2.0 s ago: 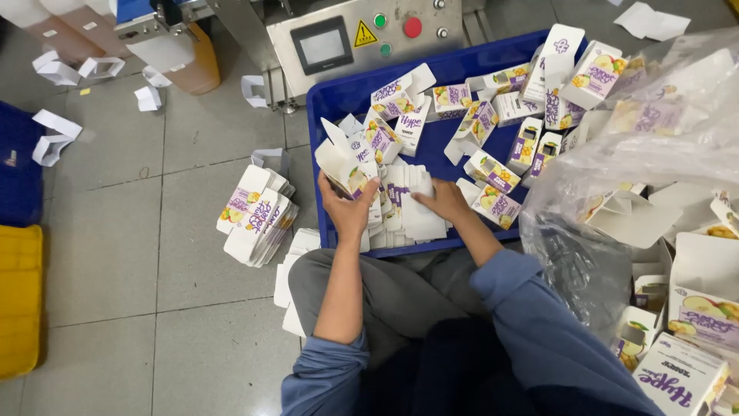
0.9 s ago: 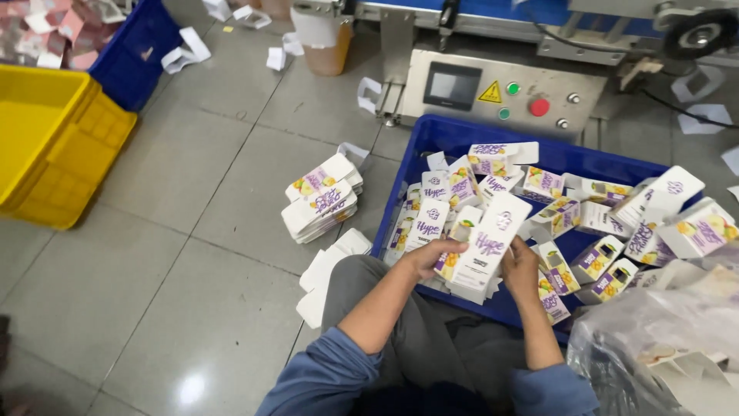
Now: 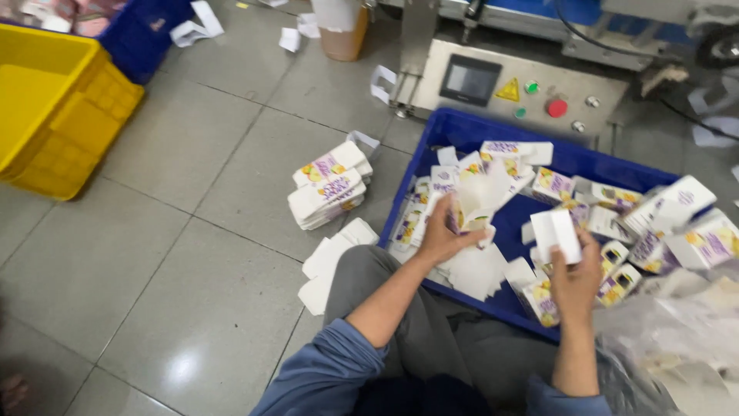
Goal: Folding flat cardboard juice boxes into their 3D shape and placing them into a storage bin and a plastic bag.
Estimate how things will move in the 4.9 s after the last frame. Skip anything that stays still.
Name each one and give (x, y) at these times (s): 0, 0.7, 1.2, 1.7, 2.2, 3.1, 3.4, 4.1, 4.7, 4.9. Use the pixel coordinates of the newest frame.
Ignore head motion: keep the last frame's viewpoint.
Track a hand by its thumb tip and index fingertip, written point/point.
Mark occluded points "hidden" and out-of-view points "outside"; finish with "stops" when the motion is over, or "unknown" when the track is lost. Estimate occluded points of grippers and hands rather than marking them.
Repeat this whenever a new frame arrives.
white and purple juice box: (476, 202) (550, 239) (634, 279) (583, 262) (535, 261) (517, 262) (520, 260) (555, 268) (565, 276) (565, 276)
white cardboard insert: (555, 236) (519, 249) (547, 257) hidden hidden hidden hidden hidden hidden hidden
left hand: (486, 234)/(454, 193) (504, 244)/(483, 220) (518, 271)/(502, 227) (497, 254)/(498, 224) (500, 251)/(500, 235) (494, 249)/(507, 234) (490, 284)/(496, 226) (503, 223)/(492, 183) (483, 286)/(476, 254) (483, 286)/(478, 255)
right hand: (554, 249)/(576, 229) (533, 257)/(513, 239) (550, 296)/(539, 250) (528, 281)/(529, 251) (517, 268)/(520, 260) (533, 275)/(516, 264) (526, 265)/(541, 273) (551, 250)/(572, 255) (476, 222)/(497, 198) (482, 211)/(491, 205)

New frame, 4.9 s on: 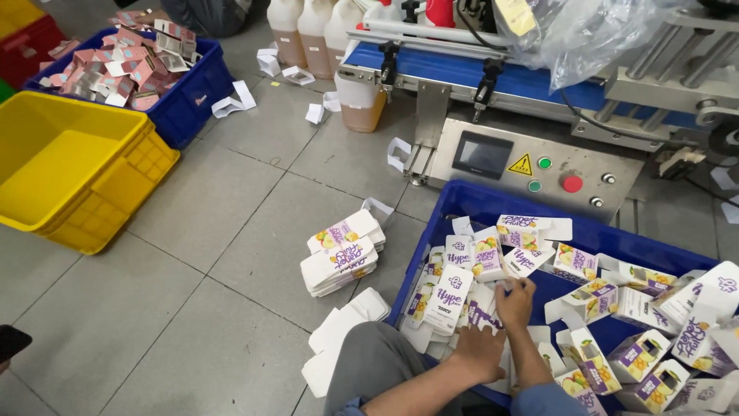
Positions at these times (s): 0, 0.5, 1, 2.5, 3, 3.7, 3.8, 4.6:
white and purple juice box: (487, 254) (490, 251) (489, 252) (469, 274) (444, 266) (469, 268) (494, 285) (508, 310)
white cardboard insert: hidden hidden hidden hidden (511, 325) (497, 339) (527, 338) hidden
left hand: (502, 373)/(495, 336) (503, 377)/(497, 338) (506, 379)/(494, 339) (513, 311)/(451, 257) (494, 290)/(449, 261) (510, 306)/(461, 256) (521, 315)/(488, 265) (521, 321)/(524, 318)
right hand: (499, 286)/(508, 279) (487, 279)/(505, 267) (494, 276)/(505, 266) (484, 375)/(511, 335) (496, 336)/(515, 318) (493, 333)/(494, 326) (528, 329)/(524, 327) (553, 340)/(552, 337)

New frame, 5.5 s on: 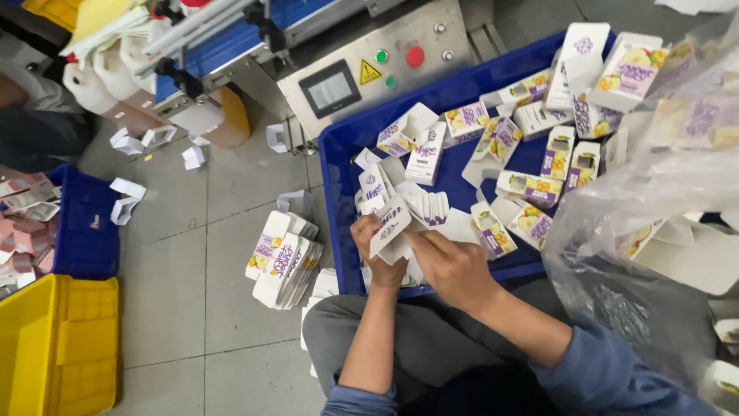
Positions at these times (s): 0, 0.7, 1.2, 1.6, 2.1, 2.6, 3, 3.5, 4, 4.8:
white and purple juice box: (390, 231) (394, 233) (395, 234) (403, 216) hidden hidden hidden hidden hidden hidden
white and purple juice box: (530, 190) (530, 190) (530, 190) (530, 190) (523, 192) (524, 170) (432, 209) (321, 223) (324, 224) (394, 209)
white cardboard insert: hidden hidden hidden hidden hidden hidden hidden (426, 259) (424, 236) (430, 221)
left hand: (403, 222)/(384, 228) (420, 227)/(390, 219) (416, 219)/(387, 226) (415, 224)/(392, 209) (429, 226)/(394, 198) (438, 222)/(421, 201) (437, 229)/(404, 191) (290, 219)/(323, 214) (302, 218)/(330, 215) (378, 199)/(393, 204)
right hand: (421, 237)/(406, 238) (421, 237)/(400, 221) (416, 246)/(393, 239) (402, 255)/(399, 214) (530, 174)/(528, 174) (513, 181)/(524, 166) (452, 227)/(438, 176) (428, 256)/(430, 246) (434, 228)/(428, 218) (420, 232)/(421, 209)

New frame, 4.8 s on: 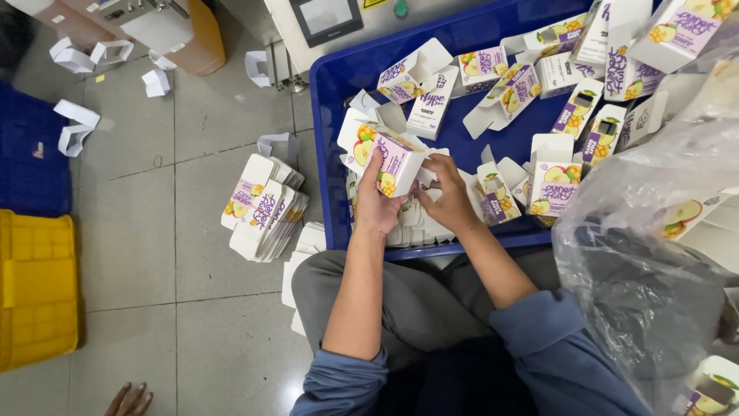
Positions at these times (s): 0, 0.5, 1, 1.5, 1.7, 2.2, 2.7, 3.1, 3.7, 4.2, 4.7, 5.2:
white and purple juice box: (389, 159) (389, 169) (413, 176) (395, 172) (394, 170) (401, 171) (402, 168) (411, 154) (492, 116) stops
white and purple juice box: (509, 96) (509, 96) (509, 96) (509, 96) (509, 96) (509, 96) (509, 96) (509, 96) (508, 91) (484, 54) (338, 147) (337, 149)
white cardboard insert: (430, 176) (492, 147) hidden hidden hidden hidden hidden hidden hidden hidden hidden hidden
left hand: (376, 147)/(390, 153) (418, 177)/(380, 158) (420, 179)/(394, 167) (414, 175)/(380, 165) (408, 174)/(378, 168) (404, 176)/(383, 166) (407, 182)/(384, 161) (425, 185)/(398, 154) (422, 176)/(403, 152) (371, 163)/(353, 149) (382, 162)/(346, 152) (379, 165)/(346, 155)
right hand: (418, 186)/(421, 161) (502, 155)/(505, 145) (435, 194)/(426, 205) (408, 190)/(404, 194) (407, 188)/(408, 198) (415, 183)/(422, 199) (408, 190)/(405, 197) (396, 182)/(399, 160) (494, 112)/(486, 98) (508, 53)/(517, 54) (436, 198)/(442, 184) (457, 195)/(465, 187)

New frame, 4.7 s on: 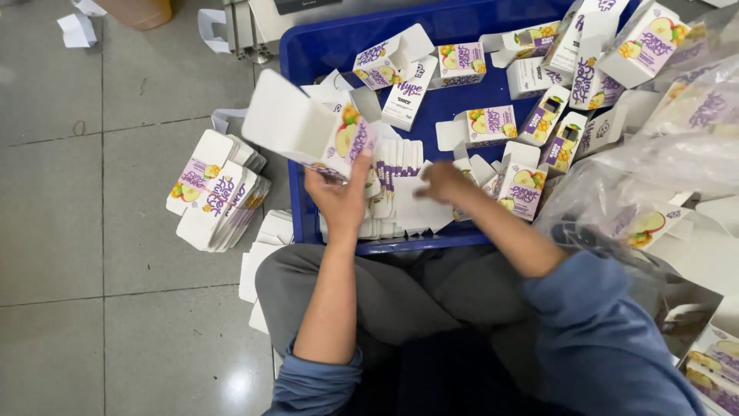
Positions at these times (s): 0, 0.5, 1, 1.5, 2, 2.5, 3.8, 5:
white and purple juice box: (329, 136) (326, 138) (332, 136) (333, 136) (330, 145) (380, 153) (427, 178) (422, 164)
white cardboard insert: hidden (423, 196) (404, 184) (413, 195) (417, 168) (501, 140) (453, 200) hidden
left hand: (374, 156)/(335, 142) (370, 159)/(333, 144) (370, 158)/(333, 145) (372, 158)/(335, 146) (372, 167)/(337, 153) (399, 175)/(359, 141) (425, 184)/(420, 155) (430, 216)/(382, 144)
right hand: (416, 192)/(422, 178) (436, 191)/(445, 183) (419, 178)/(415, 166) (413, 208)/(428, 169) (420, 189)/(429, 165) (499, 153)/(503, 114) (441, 199)/(461, 185) (423, 186)/(425, 162)

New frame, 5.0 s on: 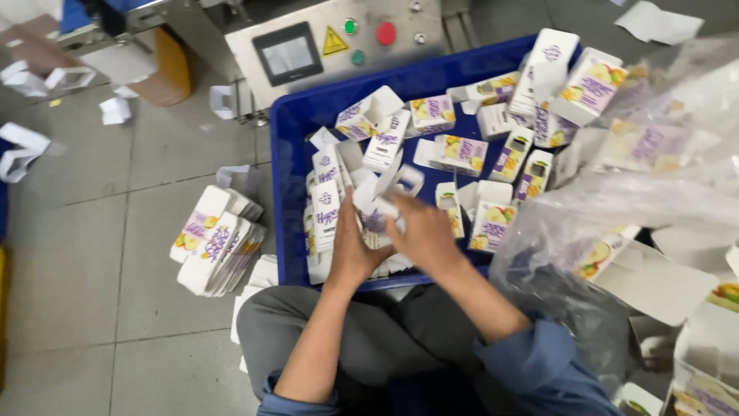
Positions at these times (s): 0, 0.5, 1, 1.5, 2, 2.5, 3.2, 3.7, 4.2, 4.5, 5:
white and purple juice box: (387, 202) (551, 142) (538, 154) stops
white and purple juice box: (387, 140) (387, 140) (391, 139) (392, 147) (310, 202) (313, 206) (338, 217) (342, 218) (349, 222) (368, 234) (386, 231)
white cardboard insert: hidden hidden hidden hidden (401, 235) (400, 238) (396, 199) (380, 200) (451, 216) (396, 242) (411, 222)
left hand: (398, 249)/(351, 186) (368, 202)/(355, 188) (307, 202)/(331, 199) (326, 197)/(323, 191) (345, 197)/(289, 195) (346, 203)/(290, 202) (331, 201)/(342, 203) (341, 211)/(350, 208) (383, 223)/(333, 194) (397, 234)/(358, 211) (407, 240)/(381, 202)
right hand: (386, 221)/(387, 200) (404, 211)/(424, 213) (366, 161)/(404, 140) (397, 159)/(421, 143) (410, 239)/(411, 219) (408, 241)/(412, 222) (402, 195)/(397, 184) (391, 218)/(377, 190) (471, 251)/(484, 208) (405, 264)/(405, 232) (402, 241)/(418, 200)

